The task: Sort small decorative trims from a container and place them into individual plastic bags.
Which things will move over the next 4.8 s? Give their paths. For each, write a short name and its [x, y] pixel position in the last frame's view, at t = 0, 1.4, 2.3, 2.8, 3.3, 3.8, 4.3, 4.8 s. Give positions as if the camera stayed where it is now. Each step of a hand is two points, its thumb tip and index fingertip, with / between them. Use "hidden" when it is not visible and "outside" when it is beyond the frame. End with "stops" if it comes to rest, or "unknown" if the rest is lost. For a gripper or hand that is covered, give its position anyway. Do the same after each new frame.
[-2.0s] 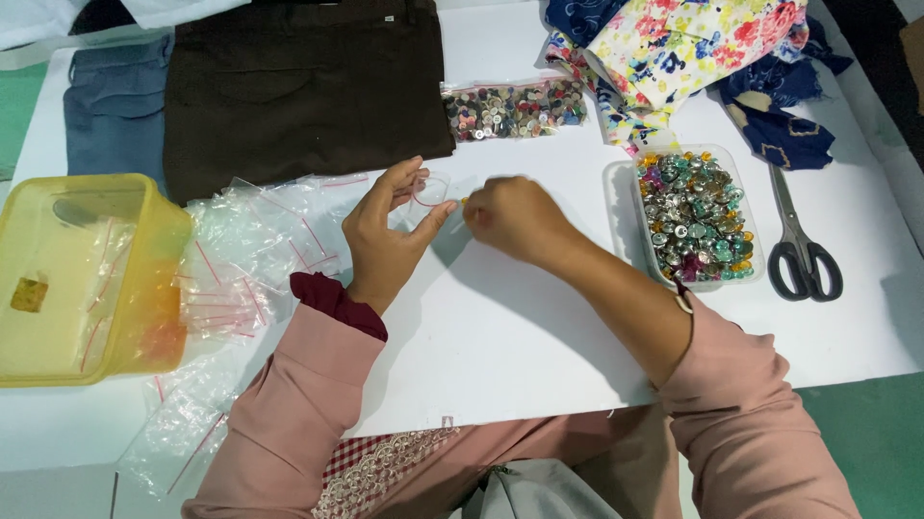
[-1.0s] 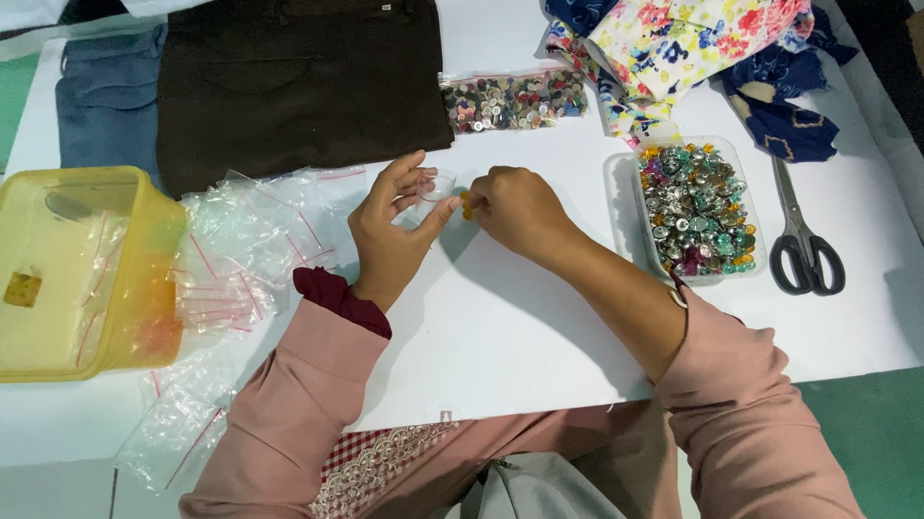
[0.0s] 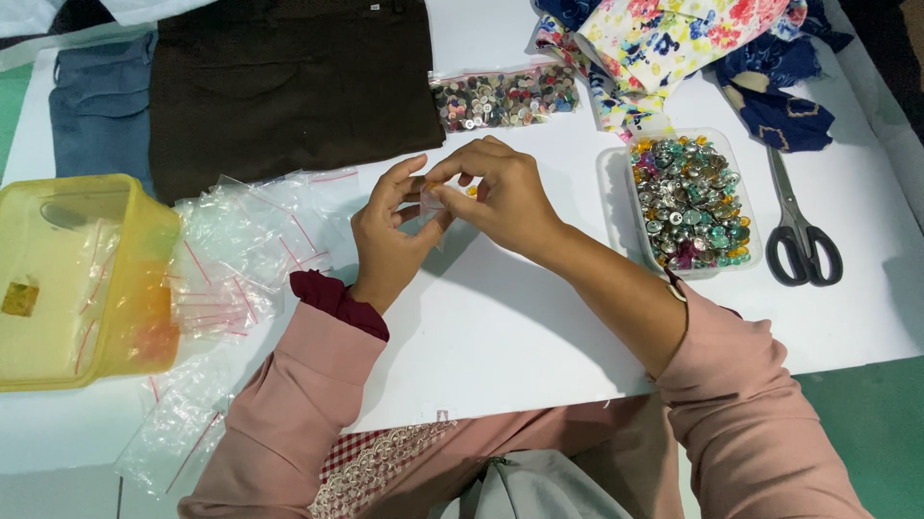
small clear zip bag: [435, 211] [432, 205] [430, 206] [438, 206] [437, 207] [334, 207] outside [88, 298]
amber buttons: [435, 187] hidden [430, 237] [442, 238] [439, 225] [341, 246] [43, 306] hidden
left hand: [458, 210]/[425, 159] [454, 206]/[419, 155] [446, 201]/[405, 150] [456, 208]/[419, 148] [436, 187]/[438, 168] [286, 172]/[305, 168] outside [64, 306]/[70, 294]
right hand: [432, 190]/[428, 175] [430, 185]/[426, 167] [470, 183]/[463, 174] [448, 178]/[433, 159] [440, 197]/[441, 186] [313, 199]/[308, 125] outside [110, 268]/[112, 268]

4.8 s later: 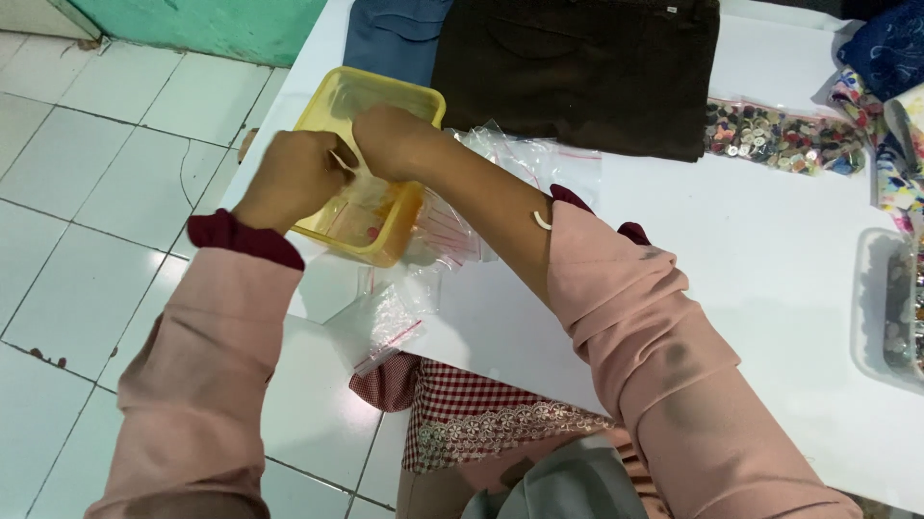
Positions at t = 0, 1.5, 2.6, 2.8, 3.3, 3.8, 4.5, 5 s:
teal button: hidden hidden hidden hidden hidden hidden [923, 249] [729, 208]
left hand: [345, 175]/[351, 168] [786, 147]/[811, 131] outside outside outside outside [901, 254]/[916, 242] [716, 212]/[720, 206]
right hand: [380, 158]/[380, 158] [722, 236]/[737, 247] outside outside outside outside outside [748, 223]/[753, 208]

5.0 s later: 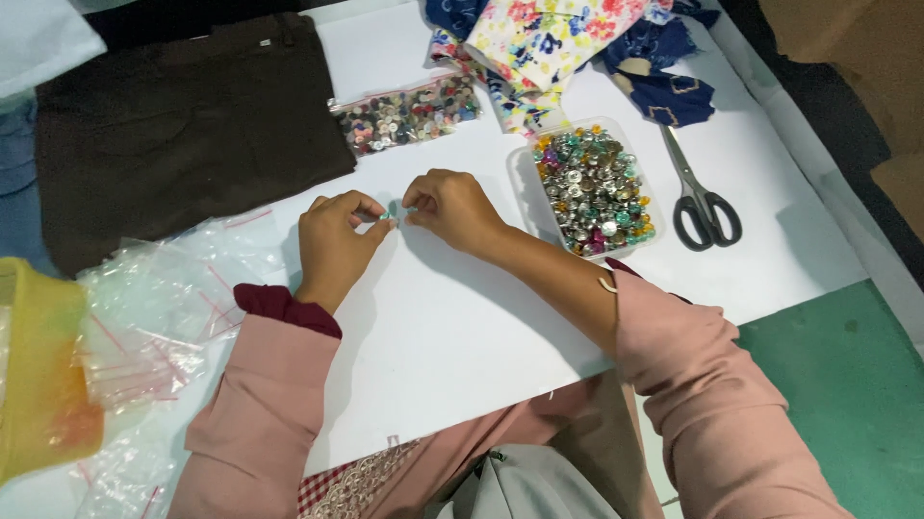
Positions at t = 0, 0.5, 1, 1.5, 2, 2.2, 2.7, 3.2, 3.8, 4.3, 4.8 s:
teal button: [410, 212] [393, 206] stops
teal button: hidden hidden hidden hidden hidden hidden hidden [478, 184] [393, 215] stops
left hand: [384, 222]/[378, 218] [383, 216]/[379, 207] [384, 221]/[379, 199] [489, 180]/[496, 167] [575, 152]/[578, 139] [571, 154]/[573, 143] [569, 146]/[569, 138] [394, 215]/[393, 202] [384, 228]/[379, 215] [384, 228]/[380, 201] [518, 174]/[523, 165]
right hand: [414, 216]/[407, 204] [401, 207]/[395, 193] [402, 204]/[390, 184] [545, 126]/[542, 116] [595, 163]/[588, 144] [590, 162]/[586, 148] [585, 159]/[588, 147] [482, 192]/[477, 176] [401, 220]/[399, 212] [405, 219]/[398, 207] [565, 123]/[560, 120]

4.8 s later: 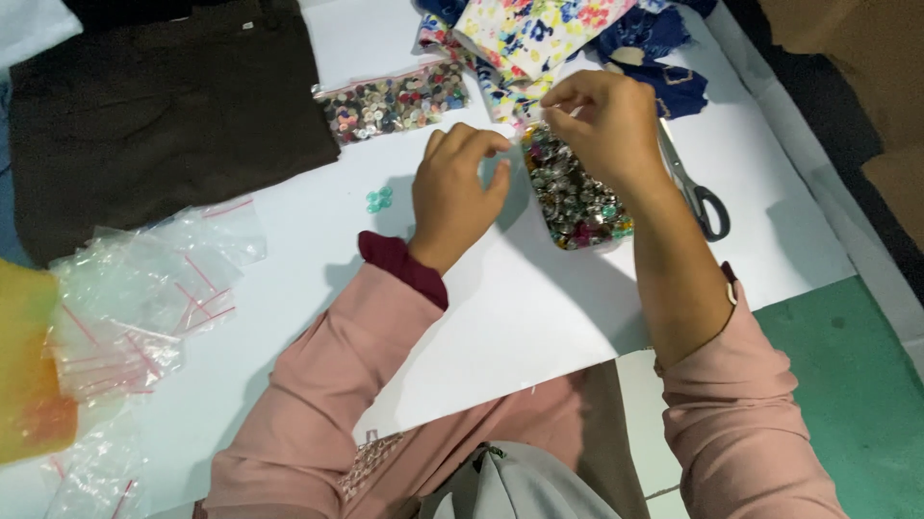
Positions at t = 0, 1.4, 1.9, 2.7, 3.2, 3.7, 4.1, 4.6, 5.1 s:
teal button: hidden [501, 156] [357, 222] [368, 216] stops
teal button: hidden [573, 126] [412, 212] [381, 214] stops
teal button: hidden hidden hidden hidden hidden hidden hidden [548, 233] [365, 238]
teal button: hidden hidden hidden hidden hidden hidden hidden [616, 188] [429, 218]
left hand: [502, 162]/[506, 152] [502, 158]/[500, 156] [355, 230]/[352, 223] [364, 232]/[360, 208] [409, 222]/[410, 206] [590, 223]/[597, 205] [605, 222]/[607, 207] [550, 239]/[555, 224] [362, 245]/[361, 235]
right hand: [550, 109]/[546, 107] [580, 125]/[582, 125] [420, 216]/[412, 206] [392, 219]/[388, 209] [447, 190]/[442, 172] [643, 212]/[625, 194] [632, 217]/[622, 195] [615, 201]/[627, 186] [422, 229]/[426, 215]

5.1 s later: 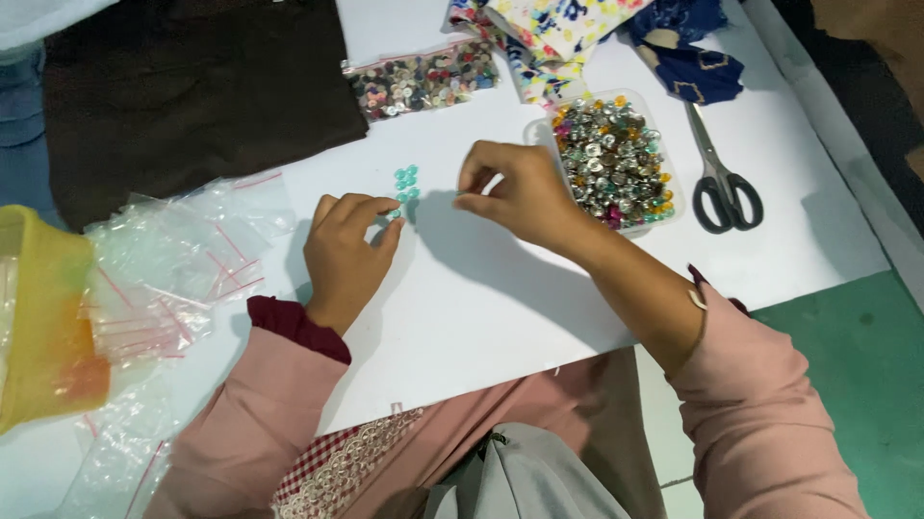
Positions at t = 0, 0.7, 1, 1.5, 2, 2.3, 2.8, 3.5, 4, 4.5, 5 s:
small clear zip bag: hidden hidden hidden hidden hidden hidden [193, 278] [203, 246] [239, 147] [337, 165] [345, 196]
teal button: [462, 195] [415, 205] stops
left hand: [395, 219]/[395, 208] [402, 214]/[395, 204] [402, 216]/[395, 203] [399, 215]/[390, 195] [363, 206]/[350, 181] [240, 238]/[232, 211] [203, 312]/[171, 256] [216, 284]/[152, 236] [234, 146]/[218, 117] [337, 169]/[328, 162] [331, 177]/[330, 189]
right hand: [457, 204]/[463, 189] [420, 208]/[417, 204] [430, 205]/[425, 199] [424, 209]/[422, 193] [425, 204]/[422, 186] [350, 233]/[339, 222] [229, 280]/[202, 237] [228, 220]/[180, 190] [241, 138]/[223, 82] [337, 154]/[324, 118] [340, 168]/[343, 177]

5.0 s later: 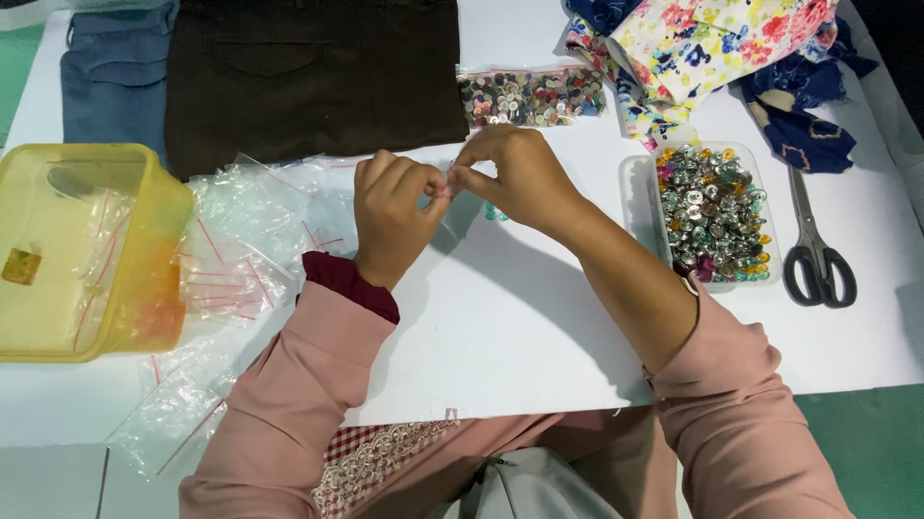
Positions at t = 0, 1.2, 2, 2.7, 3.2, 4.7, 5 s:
small clear zip bag: [450, 199] [445, 183] [440, 175] [450, 186] stops
left hand: [438, 177]/[438, 189] [462, 179]/[443, 144] [463, 178]/[429, 133] [474, 185]/[448, 144] stops
right hand: [454, 171]/[454, 180] [474, 161]/[479, 151] [500, 214]/[491, 207] [459, 163]/[459, 153] [504, 189]/[492, 185] [493, 167]/[483, 164] [511, 186]/[496, 184]

